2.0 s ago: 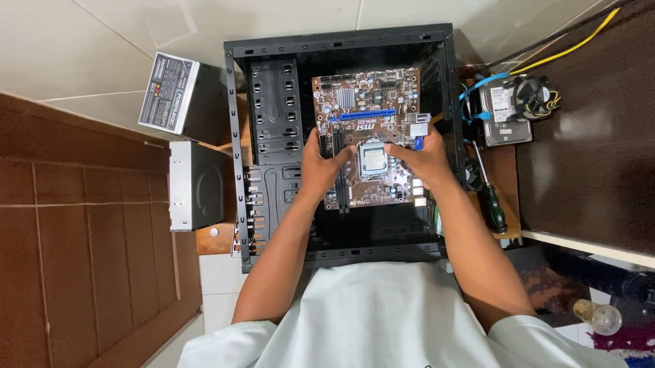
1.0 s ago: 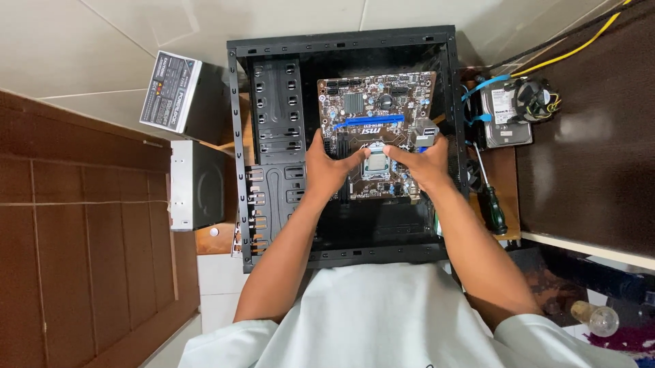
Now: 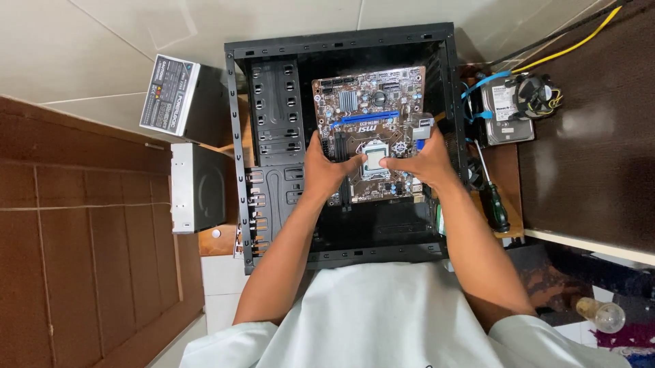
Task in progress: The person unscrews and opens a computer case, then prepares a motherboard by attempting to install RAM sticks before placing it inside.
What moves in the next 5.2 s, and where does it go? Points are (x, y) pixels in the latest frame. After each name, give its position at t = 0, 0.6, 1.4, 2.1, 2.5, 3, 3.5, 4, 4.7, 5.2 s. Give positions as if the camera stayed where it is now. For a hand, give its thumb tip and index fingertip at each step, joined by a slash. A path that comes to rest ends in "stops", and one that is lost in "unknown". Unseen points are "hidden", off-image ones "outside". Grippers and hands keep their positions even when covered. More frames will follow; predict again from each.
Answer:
brown MSI motherboard: (370, 137) (367, 135) (369, 137) (390, 123) (393, 120) (375, 137) (371, 139) (372, 138) (371, 138) (373, 147)
left hand: (364, 157)/(313, 131) (364, 156)/(312, 132) (331, 138)/(331, 134) (361, 207)/(344, 129) (364, 204)/(349, 127) (354, 156)/(338, 136) (370, 161)/(324, 134) (361, 150)/(330, 134) (356, 150)/(332, 139) (347, 145)/(338, 141)
right hand: (381, 170)/(407, 123) (376, 175)/(431, 91) (375, 178)/(420, 103) (408, 139)/(437, 96) (410, 136)/(434, 100) (394, 149)/(416, 107) (381, 168)/(409, 119) (383, 152)/(406, 119) (386, 152)/(405, 125) (406, 144)/(411, 137)

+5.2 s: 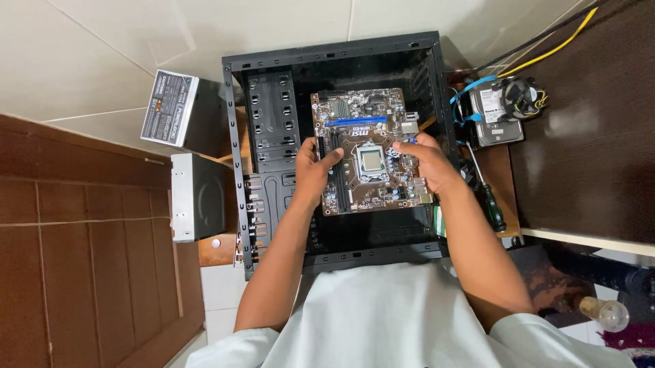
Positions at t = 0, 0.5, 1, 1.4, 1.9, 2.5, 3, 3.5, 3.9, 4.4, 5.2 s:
brown MSI motherboard: (368, 151) (377, 112) (379, 127) (367, 156) (369, 171) (376, 178) (377, 179) (379, 182) (379, 175) (358, 138) (360, 142)
left hand: (344, 149)/(335, 146) (295, 154)/(317, 113) (304, 144)/(313, 136) (308, 146)/(309, 132) (327, 158)/(306, 138) (332, 165)/(327, 143) (314, 136)/(314, 139) (312, 139)/(313, 140) (339, 171)/(322, 141) (305, 161)/(291, 140) (306, 164)/(294, 143)
right hand: (401, 147)/(406, 141) (459, 127)/(420, 119) (492, 159)/(429, 139) (434, 158)/(429, 131) (408, 168)/(418, 138) (392, 136)/(402, 124) (399, 134)/(404, 120) (397, 138)/(402, 121) (427, 131)/(431, 105) (445, 213)/(447, 201) (450, 209)/(458, 210)

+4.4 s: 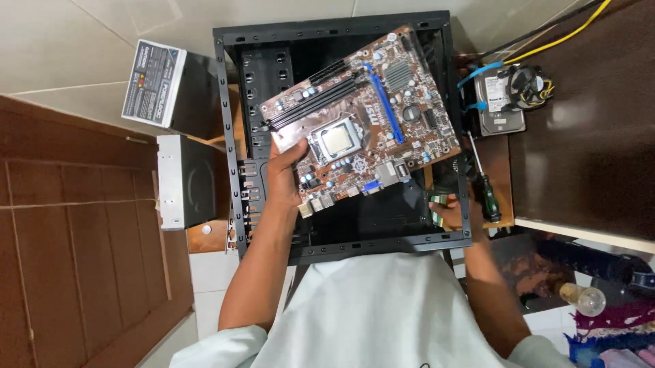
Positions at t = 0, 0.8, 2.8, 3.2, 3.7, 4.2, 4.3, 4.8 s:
brown MSI motherboard: (360, 123) (362, 127) (360, 134) (361, 132) (373, 143) (372, 150) stops
green RAM stick: (447, 209) (451, 211) hidden (482, 132) (511, 111) (498, 99) (473, 102) (420, 123)
left hand: (303, 146)/(288, 123) (304, 149)/(292, 126) (310, 148)/(294, 125) (311, 148)/(289, 125) (322, 152)/(297, 141) (325, 153)/(301, 130) (324, 154)/(306, 129) (324, 155)/(306, 132)
right hand: (441, 201)/(444, 189) (448, 198)/(455, 199) (459, 160)/(460, 146) (466, 140)/(485, 123) (523, 98)/(530, 85) (468, 120)/(468, 114) (452, 125)/(464, 100) (410, 132)/(421, 111)

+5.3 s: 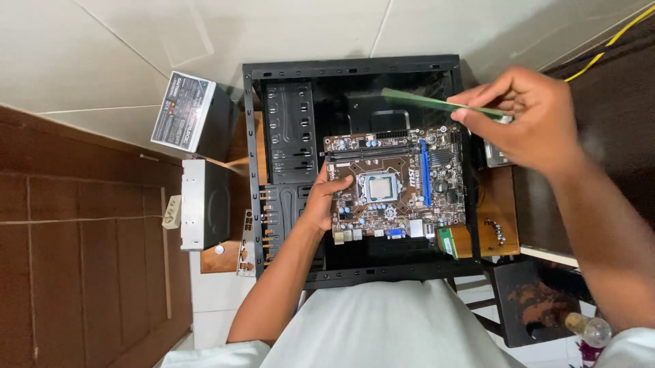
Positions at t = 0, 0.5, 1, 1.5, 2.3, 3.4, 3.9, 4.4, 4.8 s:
green RAM stick: (446, 105) (387, 116) (372, 135) (370, 141) (370, 145) (442, 104) (426, 105) (390, 120) (382, 128)
left hand: (352, 179)/(327, 159) (340, 185)/(333, 162) (337, 182)/(333, 164) (342, 181)/(339, 163) (348, 180)/(347, 160) (342, 182)/(338, 162) (342, 182)/(338, 161) (335, 182)/(333, 165) (336, 182)/(333, 166)
right hand: (458, 115)/(478, 108) (400, 123)/(397, 110) (381, 135)/(375, 130) (378, 137)/(370, 131) (378, 145)/(372, 137) (443, 106)/(439, 98) (425, 113)/(430, 88) (392, 123)/(392, 103) (381, 130)/(376, 113)

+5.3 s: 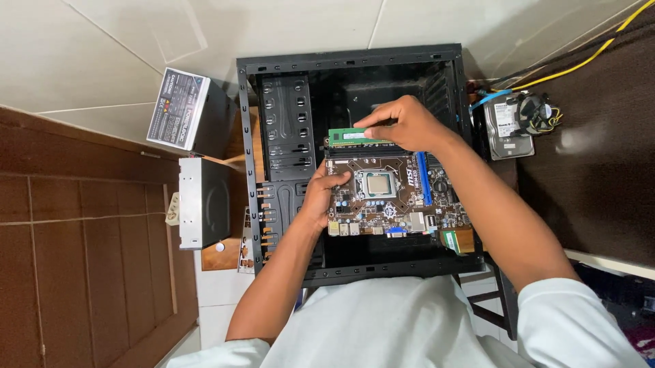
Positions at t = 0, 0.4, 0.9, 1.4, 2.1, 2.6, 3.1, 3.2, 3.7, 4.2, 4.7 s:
left hand: (335, 179)/(332, 161) (337, 179)/(333, 160) (349, 178)/(343, 157) (349, 179)/(344, 159) (349, 179)/(345, 159) (347, 180)/(343, 162) (348, 181)/(343, 162) (347, 181)/(343, 162) (344, 181)/(339, 162) (344, 180)/(339, 160) (335, 180)/(331, 162)
right hand: (367, 132)/(358, 124) (367, 136)/(356, 129) (365, 140)/(355, 137) (366, 139)/(354, 137) (368, 145)/(355, 142) (369, 145)/(357, 139) (368, 142)/(360, 136) (368, 141)/(360, 137) (368, 142)/(360, 138) (368, 144)/(361, 138) (382, 124)/(382, 112)

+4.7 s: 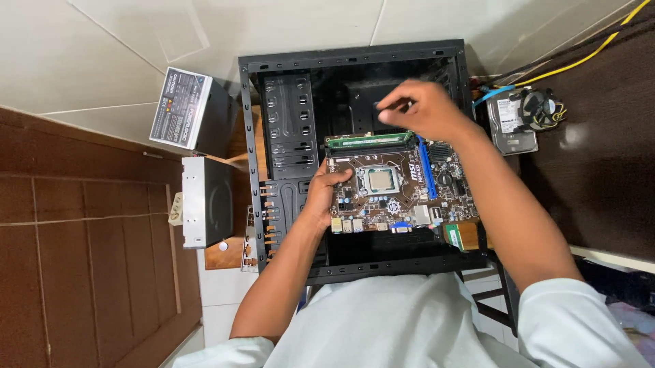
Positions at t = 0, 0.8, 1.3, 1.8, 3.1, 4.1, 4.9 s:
brown MSI motherboard: (399, 181) (399, 185) (399, 198) (408, 197) stops
green RAM stick: (369, 140) (375, 146) (382, 165) (393, 182) (389, 195) stops
left hand: (336, 177)/(332, 159) (357, 175)/(328, 150) (348, 166)/(348, 159) (367, 191)/(359, 160) (374, 208)/(362, 172) (384, 213)/(371, 181) (384, 209)/(370, 180)
right hand: (382, 119)/(382, 107) (409, 143)/(419, 137) (413, 161)/(423, 143) (431, 178)/(447, 148) (423, 196)/(449, 154) (428, 198)/(457, 165) (420, 199)/(451, 166)

